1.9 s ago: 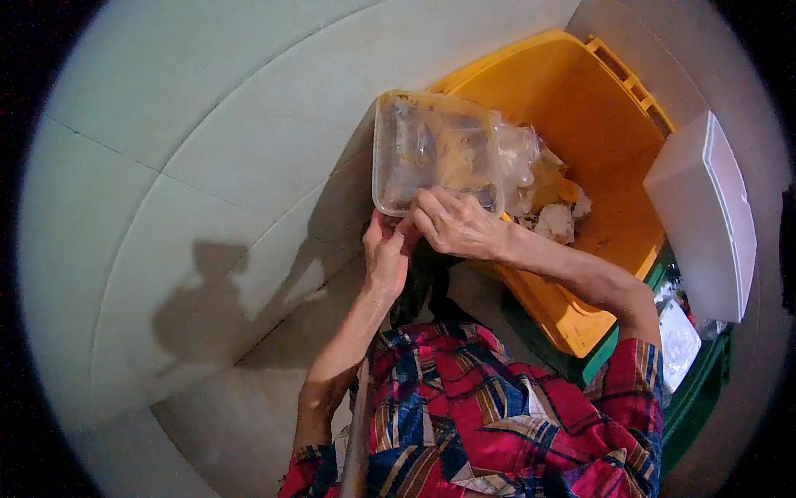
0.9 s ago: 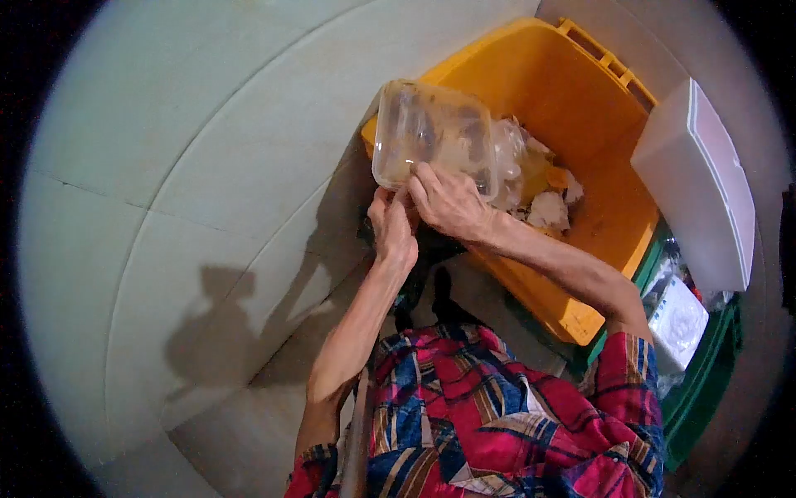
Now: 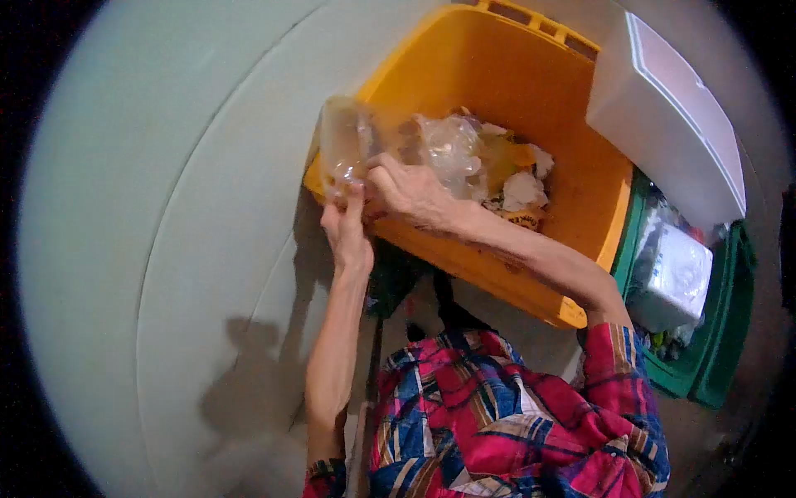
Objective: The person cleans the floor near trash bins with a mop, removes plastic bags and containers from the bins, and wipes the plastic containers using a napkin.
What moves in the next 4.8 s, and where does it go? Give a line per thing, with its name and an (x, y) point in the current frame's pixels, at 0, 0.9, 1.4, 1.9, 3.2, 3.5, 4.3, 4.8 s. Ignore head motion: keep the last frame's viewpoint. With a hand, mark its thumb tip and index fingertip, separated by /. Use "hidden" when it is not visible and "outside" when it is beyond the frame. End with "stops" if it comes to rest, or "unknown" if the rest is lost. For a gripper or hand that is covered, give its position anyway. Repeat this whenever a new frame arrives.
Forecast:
clear plastic compartment food container: (371, 156) (381, 162) (381, 165) (383, 166) (397, 168) (409, 168) (476, 137) (502, 132)
clear plastic container lid: (392, 152) (457, 115) (513, 150) (492, 160) (660, 282) (667, 279) stops
left hand: (353, 182)/(349, 174) (350, 207)/(354, 199) (343, 213)/(347, 204) (337, 214)/(342, 202) (354, 217)/(357, 202) (369, 216)/(371, 199) (375, 266)/(381, 242) (363, 295)/(368, 277)
right hand: (379, 193)/(378, 176) (513, 90)/(515, 97) (564, 137)/(563, 142) (535, 184)/(538, 177) (654, 333)/(667, 330) (533, 277)/(527, 266) (504, 155)/(498, 153) (531, 123)/(531, 115)

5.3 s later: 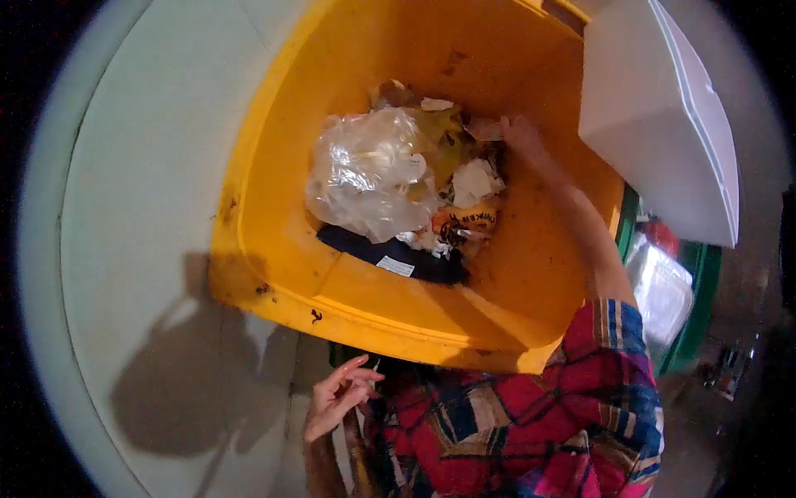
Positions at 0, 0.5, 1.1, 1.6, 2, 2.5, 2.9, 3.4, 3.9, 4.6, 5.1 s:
clear plastic compartment food container: (475, 132) (469, 134) (482, 130) (437, 101) (395, 109) (362, 109) (374, 138) (360, 128) (347, 137) (361, 211) (394, 220)
crumpled white napkin: (425, 240) (425, 240) (425, 240) (425, 240) (425, 240) (425, 240) (425, 240) (437, 246) (447, 252) (473, 79) (314, 172)
left hand: (364, 385)/(365, 355) (353, 383)/(358, 362) (290, 390)/(291, 367) (300, 397)/(301, 355) (374, 251)/(351, 220) (354, 220)/(338, 195) (324, 214)/(320, 204) (305, 203)/(295, 191) (286, 217)/(281, 207) (283, 252)/(282, 250) (314, 258)/(309, 250)
right hand: (504, 127)/(500, 117) (502, 121)/(499, 109) (507, 128)/(510, 117) (478, 130)/(463, 131) (442, 152)/(418, 159) (413, 206)/(380, 211) (486, 196)/(485, 194) (425, 249)/(409, 242) (440, 240)/(437, 230) (506, 81)/(500, 67) (331, 208)/(323, 192)

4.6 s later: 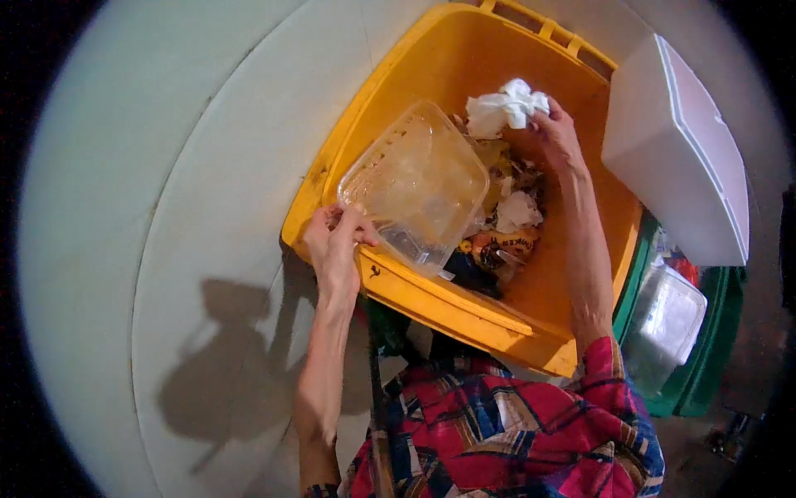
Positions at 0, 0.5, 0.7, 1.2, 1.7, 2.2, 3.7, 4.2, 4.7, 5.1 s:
clear plastic compartment food container: (415, 187) (438, 199) (431, 206) (450, 200) (430, 206) (421, 185) (419, 183) (428, 194) (421, 208) (403, 214)
crumpled white napkin: (506, 108) (385, 159) (384, 175) (381, 213) (447, 101) (459, 87) (431, 165) (420, 113) (442, 132) (467, 168)
left hand: (356, 205)/(353, 207) (376, 217)/(372, 213) (376, 222)/(372, 218) (377, 222)/(375, 217) (376, 226)/(370, 217) (362, 220)/(355, 213) (358, 226)/(352, 223) (366, 233)/(362, 230) (342, 252)/(342, 248) (334, 253)/(331, 248)
right hand: (530, 110)/(526, 99) (394, 184)/(390, 171) (438, 133)/(436, 123) (395, 210)/(387, 198) (438, 131)/(436, 119) (450, 98)/(469, 94) (435, 199)/(431, 184) (424, 129)/(432, 126) (447, 148)/(449, 155) (474, 180)/(476, 175)

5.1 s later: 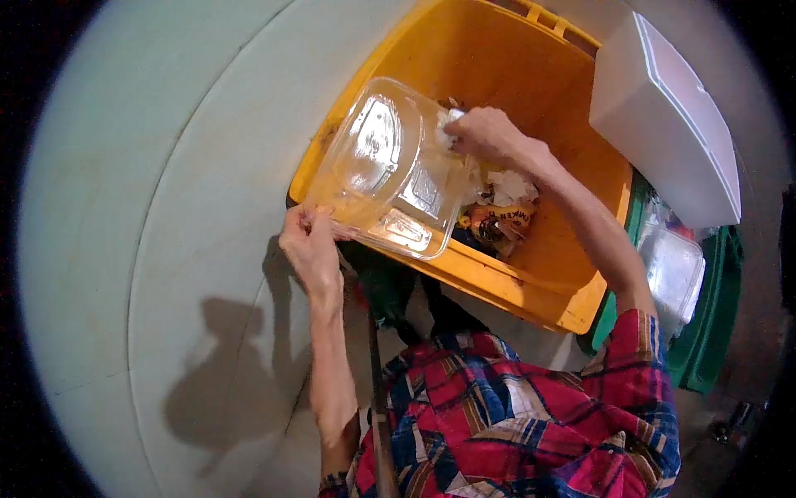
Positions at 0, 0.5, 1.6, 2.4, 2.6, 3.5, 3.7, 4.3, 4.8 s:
clear plastic compartment food container: (391, 168) (377, 149) (354, 184) (356, 189) (361, 208) (388, 194) (387, 183) (353, 174) (350, 168)
crumpled white napkin: (450, 128) (457, 72) (400, 155) (386, 118) (393, 140) hidden hidden (500, 107) (448, 118)
left hand: (324, 208)/(322, 205) (324, 214)/(319, 212) (297, 245)/(302, 242) (304, 255)/(306, 253) (301, 261)/(308, 261) (331, 255)/(333, 251) (329, 247)/(333, 242) (286, 221)/(290, 219) (320, 221)/(309, 219)
right hand: (457, 138)/(459, 133) (461, 80)/(461, 77) (407, 161)/(413, 158) (390, 131)/(400, 125) (394, 145)/(410, 143) (329, 142)/(334, 138) (340, 109)/(349, 109) (505, 105)/(503, 118) (455, 114)/(460, 119)

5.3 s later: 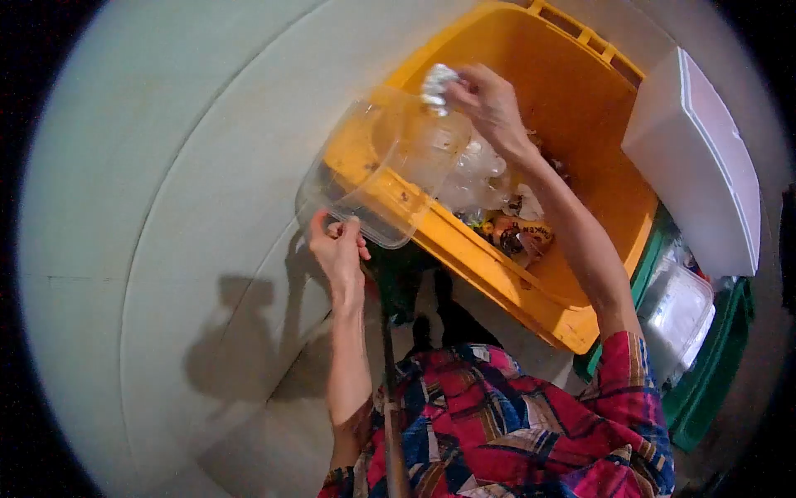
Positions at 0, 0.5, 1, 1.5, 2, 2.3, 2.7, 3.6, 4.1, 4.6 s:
clear plastic compartment food container: (381, 168) (380, 175) (381, 165) (384, 142) stops
clear plastic container lid: (677, 321) (677, 321) (677, 321) (677, 321) (677, 321) (677, 321) (660, 314) (513, 208) (480, 242) (473, 240)
crumpled white napkin: (438, 90) (450, 78) (462, 67) (523, 129) (625, 251) (693, 344) (672, 326) (562, 230) (446, 211) (481, 160)
left hand: (354, 220)/(330, 210) (346, 219)/(326, 205) (341, 211)/(323, 208) (341, 239)/(339, 230) (490, 312)/(490, 305) (497, 312)/(498, 304) (507, 315)/(508, 306) (457, 256)/(465, 246) (416, 259)/(423, 255) (408, 257)/(416, 251)
right hand: (443, 87)/(447, 85) (373, 125)/(377, 121) (467, 61)/(460, 67) (526, 126)/(523, 133) (633, 253)/(623, 240) (699, 343)/(698, 334) (682, 326)/(684, 327) (581, 234)/(573, 233) (455, 200)/(460, 190) (475, 169)/(487, 147)

